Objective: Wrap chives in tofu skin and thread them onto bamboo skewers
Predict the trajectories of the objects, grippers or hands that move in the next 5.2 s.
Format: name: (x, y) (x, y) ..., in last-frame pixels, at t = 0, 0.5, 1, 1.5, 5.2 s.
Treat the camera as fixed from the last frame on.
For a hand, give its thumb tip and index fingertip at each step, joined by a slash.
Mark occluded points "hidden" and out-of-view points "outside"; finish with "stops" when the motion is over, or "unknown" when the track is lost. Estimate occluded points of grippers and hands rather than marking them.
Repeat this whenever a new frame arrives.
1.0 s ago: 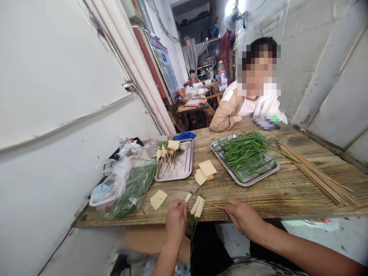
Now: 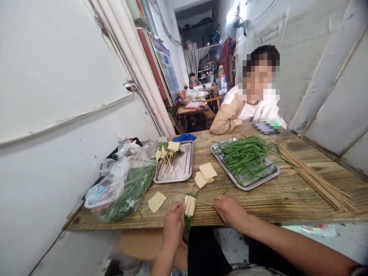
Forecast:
bamboo skewer with tofu chive rolls: (190, 205) (187, 206) (223, 185) stops
square tofu skin sheet: (208, 170) (208, 170) (208, 170) (205, 170) (194, 205)
left hand: (182, 206)/(187, 209) (190, 212)/(182, 203) (224, 188)/(221, 179) (194, 213)/(194, 203) (245, 162)/(244, 165)
right hand: (217, 206)/(218, 213) (216, 209)/(218, 215) (246, 192)/(248, 197) (212, 174)/(214, 177) unknown

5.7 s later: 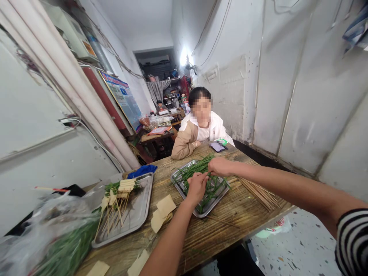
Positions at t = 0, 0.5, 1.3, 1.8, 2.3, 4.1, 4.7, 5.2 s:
small bunch of green chives: (208, 176) (206, 175) (207, 179) (209, 185) (205, 182) (195, 186) (130, 260) (133, 268)
left hand: (208, 177)/(212, 177) (203, 166)/(209, 169) (209, 173)/(208, 181) (213, 180)/(212, 185) (208, 178)/(210, 183) unknown
right hand: (212, 174)/(213, 175) (203, 170)/(206, 174) (207, 179)/(208, 180) (206, 181)/(206, 182) (207, 178)/(205, 179) (199, 187)/(190, 182) (136, 257)/(142, 259) (138, 267)/(142, 270)

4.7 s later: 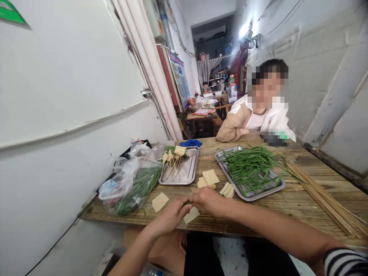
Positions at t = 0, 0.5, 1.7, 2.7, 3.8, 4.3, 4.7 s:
square tofu skin sheet: (191, 215) (191, 215) (188, 206) stops
small bunch of green chives: (189, 202) (187, 209) (191, 212) (190, 211) hidden hidden hidden
left hand: (195, 204)/(196, 207) (185, 212)/(188, 207) (187, 221)/(193, 212) (189, 213)/(194, 212) (189, 209)/(190, 217) (185, 211)/(188, 207) (188, 213)/(191, 209)
right hand: (192, 203)/(194, 206) (190, 210)/(191, 213) (194, 217)/(195, 214) (192, 215)/(195, 212) (191, 212)/(191, 210) (192, 214)/(195, 214) (191, 212)/(195, 213)

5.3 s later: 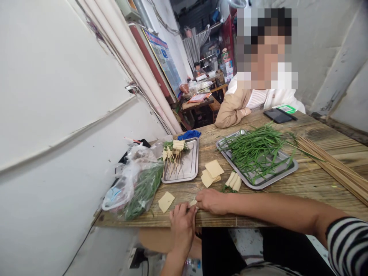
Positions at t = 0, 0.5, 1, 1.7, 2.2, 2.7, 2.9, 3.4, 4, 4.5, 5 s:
square tofu skin sheet: (194, 204) (195, 205) (195, 205) (196, 208) (196, 210) (198, 213) (197, 213) (198, 216) stops
small bunch of green chives: hidden hidden hidden (198, 205) (200, 211) (196, 213) (199, 213) (198, 209) (196, 205) (199, 209) (194, 212)
left hand: (194, 209)/(197, 207) (193, 213)/(196, 207) (194, 211)/(198, 207) (191, 221)/(197, 211) (195, 225)/(200, 215) (197, 224)/(199, 215) (194, 222)/(194, 212) (194, 221)/(196, 210) (194, 220)/(198, 212) (194, 221)/(198, 212) (193, 218)/(187, 205)
right hand: (200, 209)/(203, 209) (200, 205)/(205, 206) (199, 205)/(204, 207) (198, 201)/(196, 201) (197, 204)/(196, 203) (198, 209)/(196, 209) (198, 209)/(197, 209) (195, 205)/(194, 205) (195, 193)/(196, 196) (200, 201)/(201, 201) (200, 213)/(202, 212)

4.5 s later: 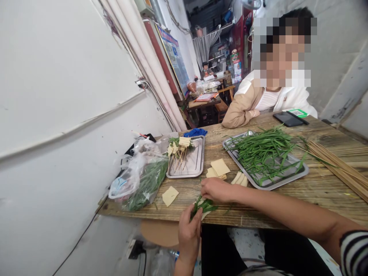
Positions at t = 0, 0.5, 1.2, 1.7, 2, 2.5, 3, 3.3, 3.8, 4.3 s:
small bunch of green chives: (204, 205) (199, 208) (197, 206) (194, 205) (193, 206) (193, 206) (191, 202) (190, 199) (189, 203) (190, 192)
left hand: (198, 216)/(202, 208) (197, 214)/(192, 200) (190, 215)/(193, 209) (174, 201)/(173, 190) (183, 202)/(184, 198) (190, 200)/(189, 206) (187, 199)/(184, 200) (184, 189)/(177, 192) (178, 204)/(179, 196) (198, 187)/(198, 175)
right hand: (205, 197)/(206, 198) (204, 210)/(206, 209) (205, 211)/(205, 208) (205, 210)/(206, 208) (204, 209)/(207, 209) (203, 208)/(207, 209) (203, 209)/(207, 210) (204, 210)/(208, 210) (201, 202)/(204, 204) (195, 185)/(198, 185)

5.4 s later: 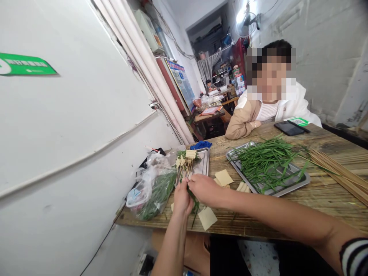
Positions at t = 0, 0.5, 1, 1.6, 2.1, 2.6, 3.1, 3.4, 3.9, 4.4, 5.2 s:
small bunch of green chives: (193, 199) (192, 212) (192, 206) (194, 197) (192, 201) (195, 206) (197, 212) (199, 213) (205, 215) stops
left hand: (188, 176)/(189, 182) (203, 198)/(195, 200) (197, 200)/(199, 207) (192, 199)/(193, 205) (191, 197)/(198, 203) (203, 211)/(197, 214) (199, 213)/(200, 215) (205, 213)/(204, 210) (208, 223)/(207, 216) (204, 217)/(204, 218) (202, 213)/(202, 213)
right hand: (189, 187)/(188, 185) (200, 199)/(197, 194) (203, 199)/(204, 201) (203, 193)/(204, 197) (198, 211)/(196, 211) (199, 215)/(186, 207) (204, 217)/(200, 213) (206, 213)/(206, 216) (214, 223)/(209, 219) (208, 215)/(204, 219) (206, 216)/(205, 217)

